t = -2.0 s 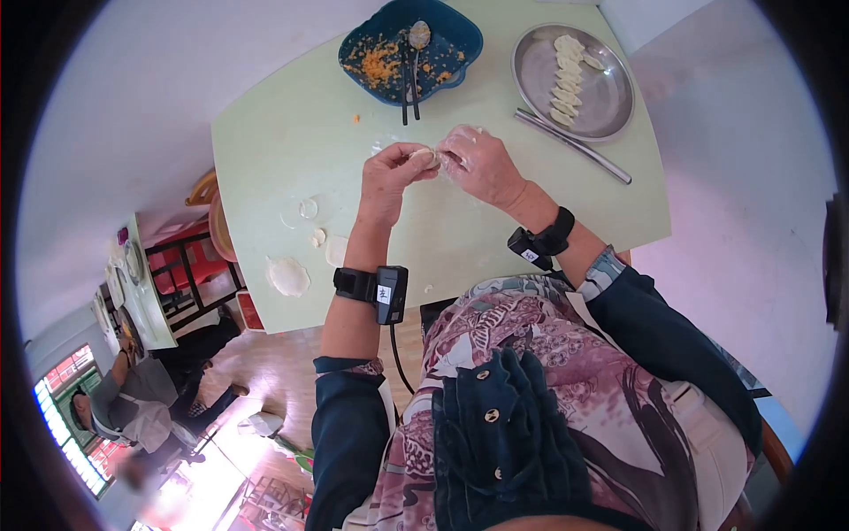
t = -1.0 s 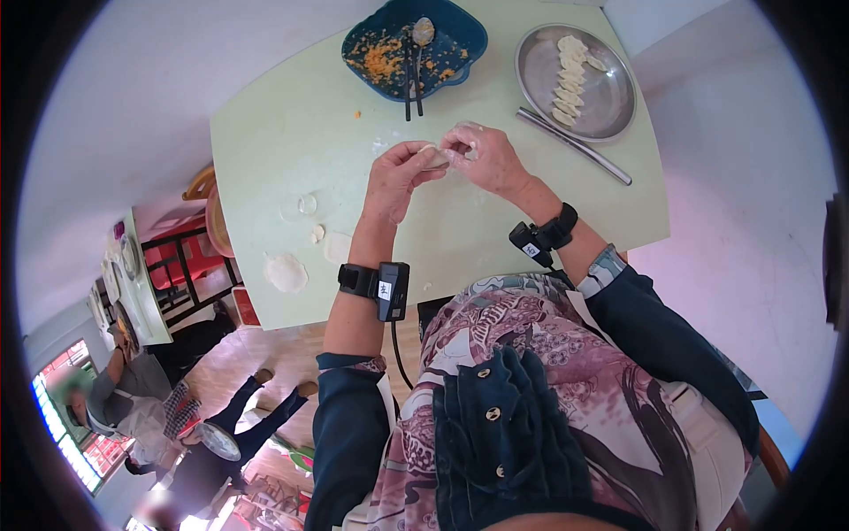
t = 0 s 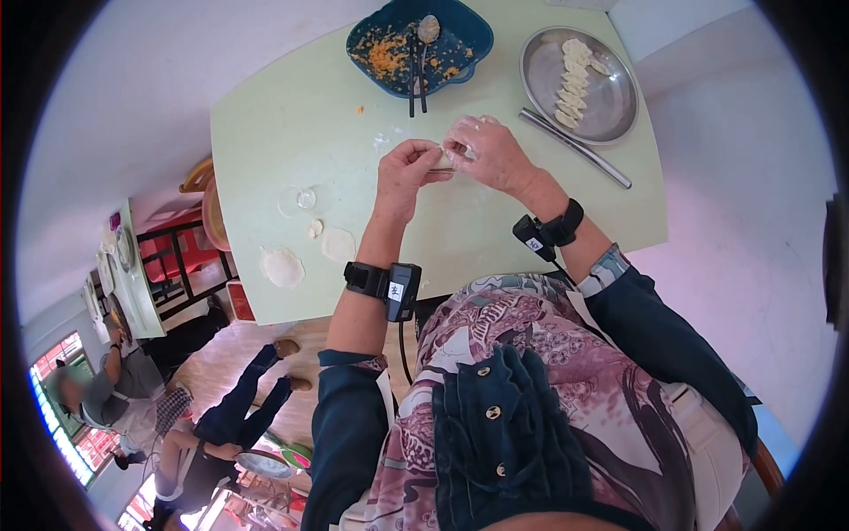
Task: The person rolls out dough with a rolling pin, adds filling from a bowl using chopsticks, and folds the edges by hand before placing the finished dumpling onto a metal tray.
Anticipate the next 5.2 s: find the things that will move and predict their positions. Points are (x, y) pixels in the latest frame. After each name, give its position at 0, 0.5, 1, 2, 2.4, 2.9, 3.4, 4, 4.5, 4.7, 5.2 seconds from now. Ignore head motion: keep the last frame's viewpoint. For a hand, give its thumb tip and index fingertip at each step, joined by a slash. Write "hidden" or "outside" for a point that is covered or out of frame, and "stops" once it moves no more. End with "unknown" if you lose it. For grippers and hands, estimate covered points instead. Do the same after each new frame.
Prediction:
pleated white dumpling: (443, 159) (446, 160) (443, 150) (444, 158) (446, 162) (448, 155) (448, 158) (481, 153) (465, 143) (468, 141) (583, 87)
left hand: (435, 150)/(440, 149) (440, 152)/(444, 151) (429, 150)/(434, 147) (427, 154)/(433, 154) (432, 157)/(438, 155) (434, 151)/(439, 148) (428, 152)/(432, 151) (467, 151)/(470, 144) (459, 145)/(464, 137) (461, 146)/(466, 137) (446, 161)/(448, 149)
right hand: (454, 153)/(456, 144) (453, 150)/(453, 144) (457, 142)/(452, 133) (451, 154)/(450, 148) (448, 155)/(449, 148) (450, 149)/(449, 143) (451, 151)/(446, 145) (479, 144)/(473, 136) (480, 146)/(480, 138) (478, 147)/(479, 140) (583, 86)/(582, 83)

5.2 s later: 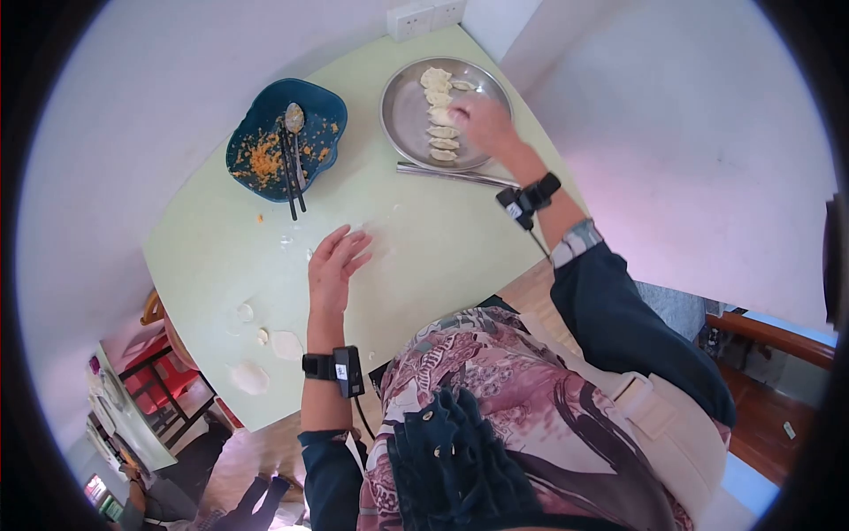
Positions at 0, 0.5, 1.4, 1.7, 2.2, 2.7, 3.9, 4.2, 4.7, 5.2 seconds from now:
pleated white dumpling: (452, 115) (464, 94) stops
round dumpling wrapper: (287, 345) (287, 345) (287, 345) (287, 345) (286, 349) (324, 303) (298, 282) (273, 270) (259, 259) (256, 260)
pair of black chopsticks: (291, 170) (291, 170) (291, 170) (291, 170) (291, 170) (291, 170) (299, 169) (297, 139) (291, 126) (291, 128)
left hand: (348, 241)/(349, 226) (325, 276)/(327, 265) (293, 327)/(297, 323) (274, 352)/(270, 353) (282, 345)/(278, 347) (321, 307)/(312, 298) (302, 273)/(308, 260) (275, 261)/(283, 249) (262, 253)/(270, 241) (259, 255)/(267, 243)
right hand: (452, 114)/(451, 111) (469, 91)/(469, 89) (466, 91)/(464, 83) (471, 92)/(466, 81) (464, 121)/(457, 113) (337, 307)/(334, 288) (307, 160)/(290, 163) (297, 149)/(290, 145) (280, 126)/(281, 125) (274, 127)/(276, 129)

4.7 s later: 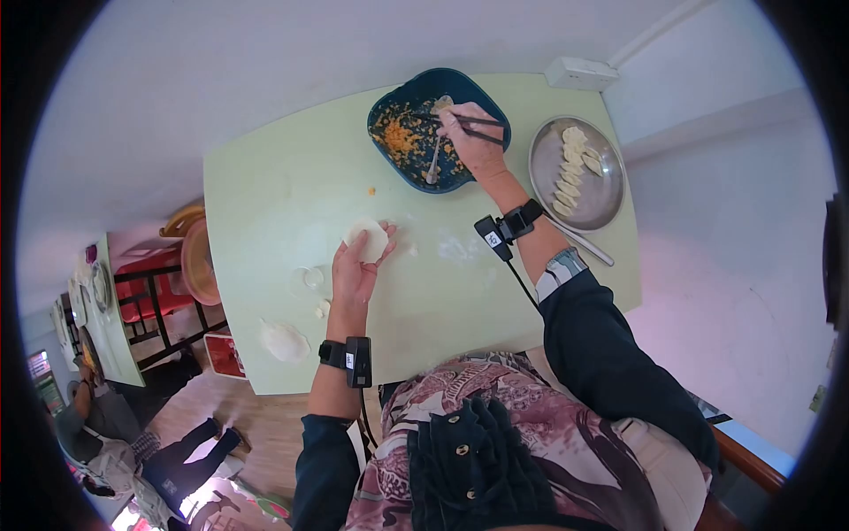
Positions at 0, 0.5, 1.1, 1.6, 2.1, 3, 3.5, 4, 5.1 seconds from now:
round dumpling wrapper: (367, 240) (360, 240) (362, 246) (360, 246) (363, 234) (371, 160) (369, 157) (364, 165) (392, 268)
pair of black chopsticks: (458, 123) (460, 127) (454, 153) (475, 163) (462, 158) (450, 149) (455, 152) (451, 184) (444, 163)
left hand: (363, 231)/(372, 222) (356, 231)/(365, 221) (358, 236)/(367, 228) (356, 237)/(367, 229) (358, 224)/(371, 218) (346, 149)/(369, 139) (341, 150)/(365, 139) (334, 160)/(362, 148) (369, 252)/(395, 250)
right hand: (444, 116)/(442, 115) (440, 115)/(437, 117) (439, 139)/(435, 138) (459, 152)/(453, 152) (449, 148)/(446, 149) (438, 137)/(433, 138) (452, 139)/(441, 139) (429, 172)/(427, 165) (406, 258)/(404, 251)

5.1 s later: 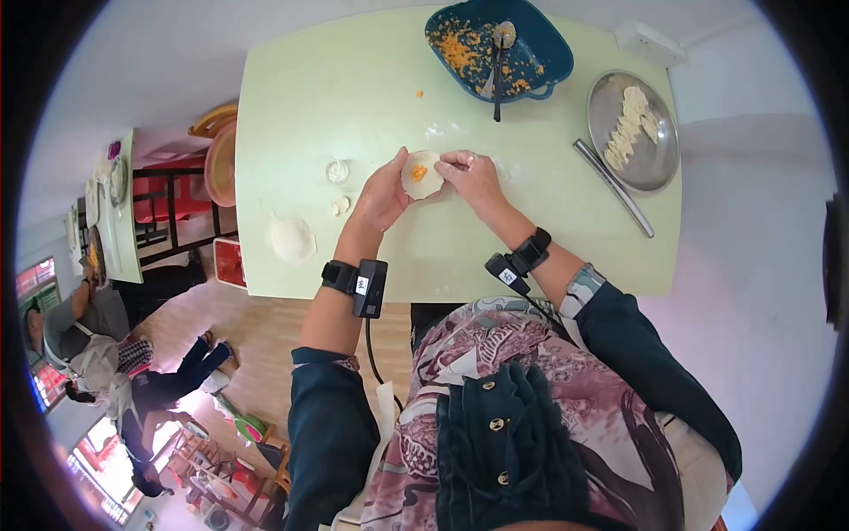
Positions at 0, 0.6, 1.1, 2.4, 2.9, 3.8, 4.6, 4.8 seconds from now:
round dumpling wrapper: (422, 174) (435, 182) (442, 185) (465, 177) (459, 174) (458, 177) (467, 175) (471, 177)
left hand: (401, 150)/(429, 155) (417, 158)/(441, 167) (432, 156)/(448, 170) (459, 179)/(464, 176) (452, 176)/(455, 168) (469, 180)/(469, 174) unknown
right hand: (440, 166)/(439, 160) (451, 193)/(451, 187) (457, 199)/(453, 189) (476, 176)/(473, 166) (483, 178)/(478, 174) (482, 182)/(481, 173) (491, 171)/(487, 162) (489, 175)/(486, 168)

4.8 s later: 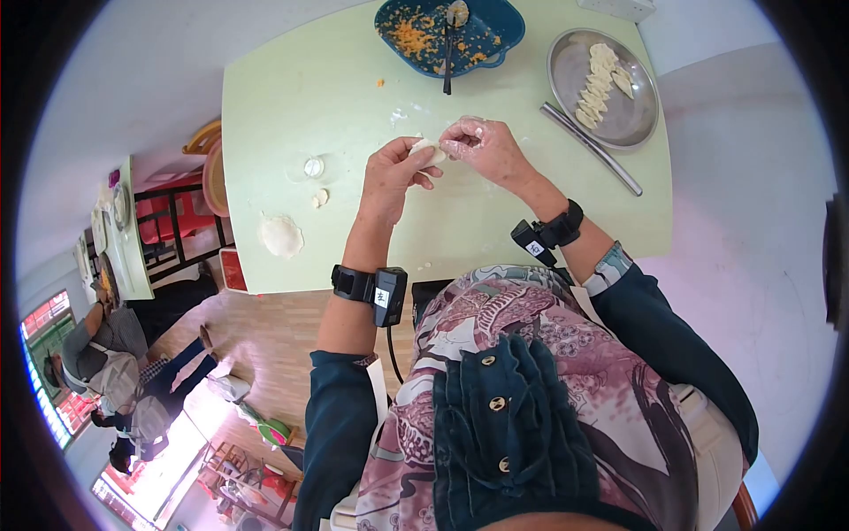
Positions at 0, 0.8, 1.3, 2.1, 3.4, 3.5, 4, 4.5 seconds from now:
round dumpling wrapper: (428, 151) (436, 160) (438, 158) (441, 158) (443, 150) (442, 153) (446, 159) (448, 161)

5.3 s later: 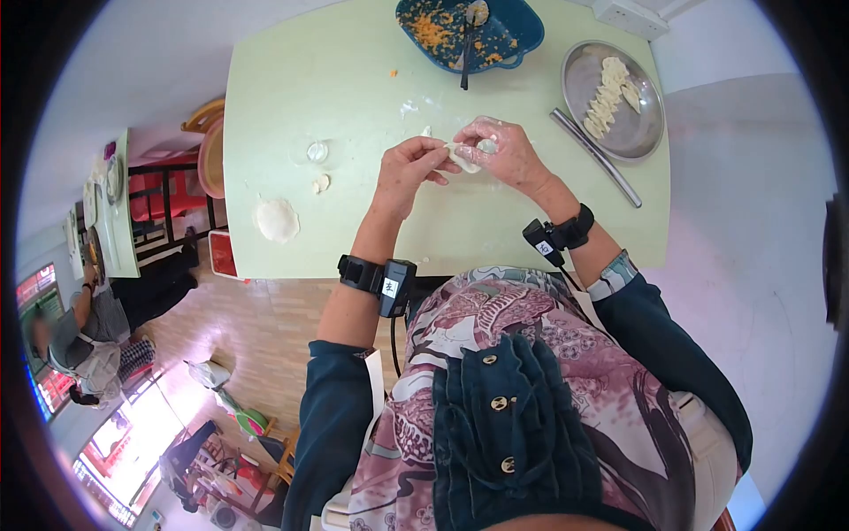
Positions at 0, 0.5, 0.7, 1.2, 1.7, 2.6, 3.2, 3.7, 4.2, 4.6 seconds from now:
round dumpling wrapper: (463, 158) (467, 165) (464, 165) (488, 162) (638, 115) (632, 109) stops
left hand: (444, 150)/(448, 148) (447, 153)/(449, 151) (448, 155)/(450, 154) (472, 152)/(476, 150) (433, 169)/(437, 162) (424, 174)/(427, 167) (418, 179)/(422, 172) (414, 180)/(419, 174) (414, 183)/(418, 178) (408, 189)/(413, 185)
right hand: (464, 151)/(462, 142) (460, 154)/(460, 148) (462, 153)/(461, 149) (486, 151)/(485, 147) (640, 106)/(640, 105) (633, 107)/(632, 102) stops

